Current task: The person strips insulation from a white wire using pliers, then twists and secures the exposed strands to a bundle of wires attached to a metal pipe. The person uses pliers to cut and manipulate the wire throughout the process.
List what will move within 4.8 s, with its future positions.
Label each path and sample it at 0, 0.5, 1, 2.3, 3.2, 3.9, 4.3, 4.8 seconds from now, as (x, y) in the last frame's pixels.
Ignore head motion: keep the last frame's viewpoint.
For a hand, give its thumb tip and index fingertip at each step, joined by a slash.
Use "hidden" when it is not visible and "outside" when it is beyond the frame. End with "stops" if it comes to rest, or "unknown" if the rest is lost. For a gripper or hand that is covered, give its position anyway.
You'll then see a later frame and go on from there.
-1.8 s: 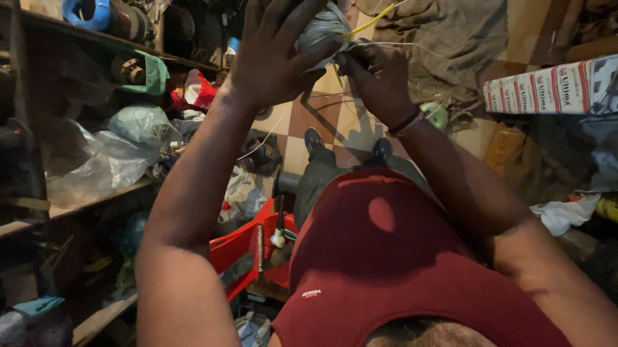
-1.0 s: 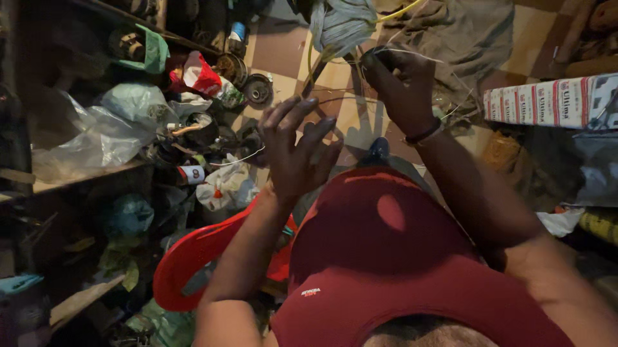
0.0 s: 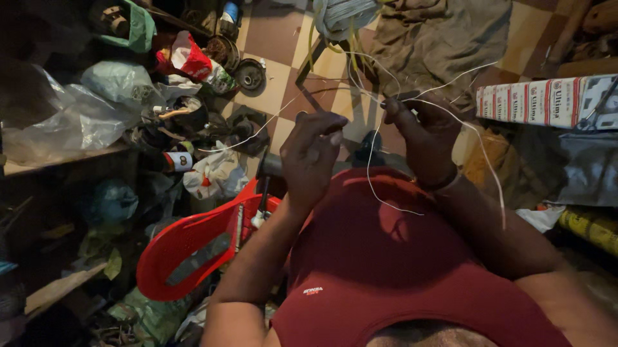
thin white wire strands: (404, 100) (393, 94) (392, 90) (387, 18) outside stops
left hand: (339, 133)/(339, 119) (376, 102)/(374, 91) (378, 92)/(380, 91) (329, 39)/(325, 26) (317, 14)/outside outside (325, 2)/outside outside
right hand: (395, 104)/(390, 104) (397, 94)/(392, 99) (397, 87)/(394, 90) (379, 24)/(373, 33) outside outside outside outside

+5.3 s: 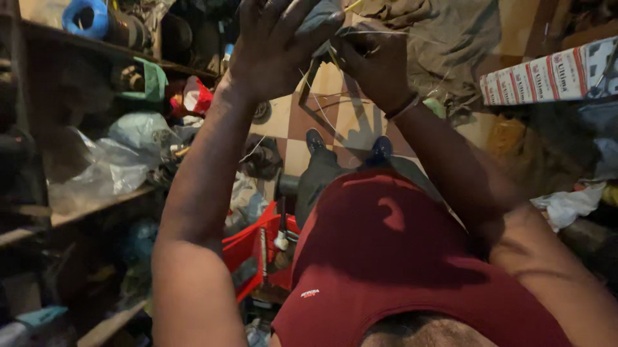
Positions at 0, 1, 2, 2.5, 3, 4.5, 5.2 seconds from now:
thin white wire strands: (365, 33) (381, 27) (389, 43) (342, 42) (381, 1) (362, 26) (366, 22)
left hand: (308, 47)/(331, 23) (309, 25)/(330, 15) (309, 28)/(332, 19) (309, 26)/(330, 13) (318, 23)/(335, 14) (314, 16)/(332, 13) (311, 18)/(324, 10)
right hand: (333, 43)/(337, 50) (332, 38)/(340, 17) (343, 80)/(345, 82) (343, 43)/(352, 42) (350, 23)/(357, 14) (367, 40)/(361, 23) (343, 103)/(346, 87)

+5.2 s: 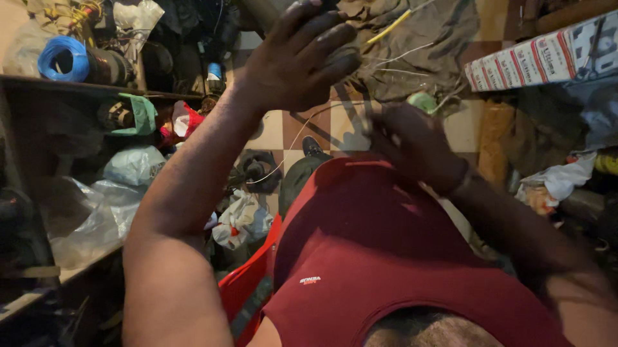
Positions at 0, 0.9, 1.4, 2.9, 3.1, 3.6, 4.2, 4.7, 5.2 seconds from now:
thin white wire strands: (386, 64) (404, 57) (392, 49) (388, 69) (389, 76) (397, 139) (385, 141) (368, 146) (365, 134)
left hand: (330, 62)/(345, 56) (339, 57)/(348, 49) (338, 55)/(348, 48) (320, 84)/(338, 39) (337, 125)/(315, 53) (307, 153)/(275, 124) (324, 178)/(286, 136) (314, 178)/(283, 145) (318, 174)/(286, 145)
right hand: (369, 138)/(369, 122) (386, 63)/(393, 45) (376, 51)/(377, 38) (362, 53)/(361, 48) (365, 66)/(366, 61) (398, 129)/(394, 123) (388, 133)/(383, 127) (368, 142)/(368, 133) (367, 128)/(364, 123)

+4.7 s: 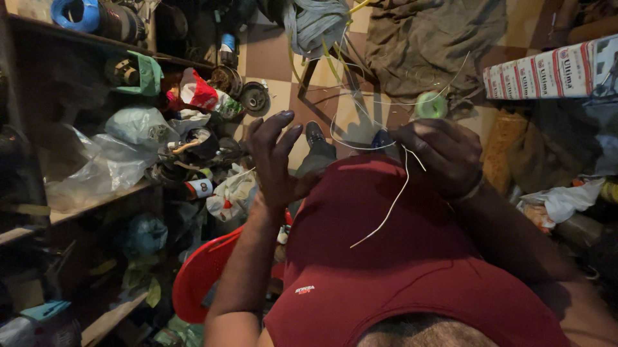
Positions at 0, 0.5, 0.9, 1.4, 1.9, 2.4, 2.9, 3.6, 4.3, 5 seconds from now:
thin white wire strands: (394, 144) (394, 130) (396, 129) (401, 124) (400, 122) (395, 117) (395, 98) (385, 4) (390, 19) (402, 19)
left hand: (325, 169)/(297, 126) (330, 166)/(300, 126) (326, 153)/(307, 125) (331, 144)/(315, 121) (335, 142)/(318, 120) (337, 127)/(321, 108) (328, 116)/(302, 91) (317, 38)/(295, 15) (334, 64)/(328, 56) (307, 67)/(307, 62)
right hand: (394, 139)/(397, 129) (396, 123)/(395, 117) (401, 122)/(397, 114) (403, 116)/(402, 109) (405, 115)/(403, 107) (400, 111)/(396, 102) (393, 92)/(390, 84) (378, 6)/(381, 3) (396, 28)/(395, 11) (399, 25)/(395, 9)

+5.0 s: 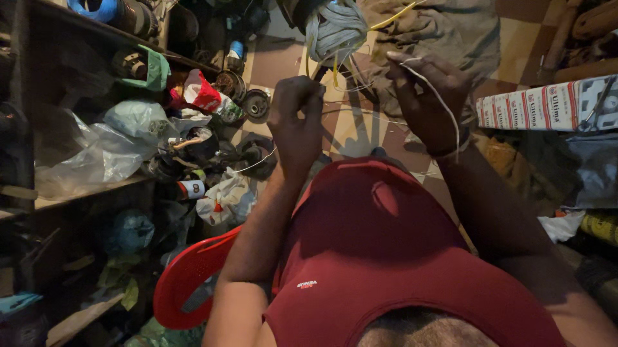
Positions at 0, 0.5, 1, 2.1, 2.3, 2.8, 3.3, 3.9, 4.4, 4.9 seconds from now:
thin white wire strands: (398, 64) (390, 56) (393, 57) (391, 46) (392, 47) (390, 58) (383, 63) (383, 53) (382, 50) (378, 55)
left hand: (317, 92)/(317, 88) (323, 97)/(319, 89) (329, 97)/(325, 91) (325, 59)/(333, 42) (322, 62)/(335, 42) (301, 65)/(307, 44) (304, 68)/(316, 51) (322, 77)/(331, 54) (316, 81)/(311, 58) (324, 121)/(320, 117)
right hand: (395, 67)/(393, 54) (396, 67)/(392, 56) (399, 71)/(394, 60) (381, 60)/(379, 44) (379, 56)/(378, 45) (378, 63)/(375, 57) (371, 72)/(369, 60) (371, 60)/(368, 59) (368, 59)/(365, 59) (360, 64)/(365, 62)

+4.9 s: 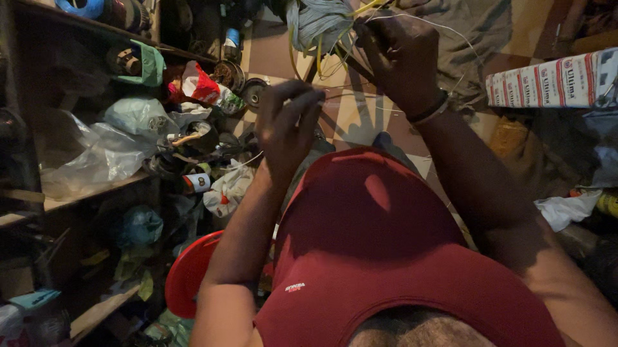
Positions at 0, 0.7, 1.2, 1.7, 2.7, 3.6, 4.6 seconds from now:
thin white wire strands: (381, 17) (379, 12) (403, 35) (422, 53) (418, 83) (393, 111) (364, 99)
left hand: (323, 97)/(319, 92) (329, 35)/outside (334, 40)/(349, 33) (344, 30)/(381, 30) (347, 34)/(387, 22) (341, 42)/(370, 27) (321, 27)/(350, 7)
right hand: (361, 30)/(366, 27) (356, 19)/(360, 18) (367, 42)/(373, 38) (398, 51)/(394, 46) (370, 79)/(377, 77) (378, 45)/(378, 47) (349, 24)/(355, 21)

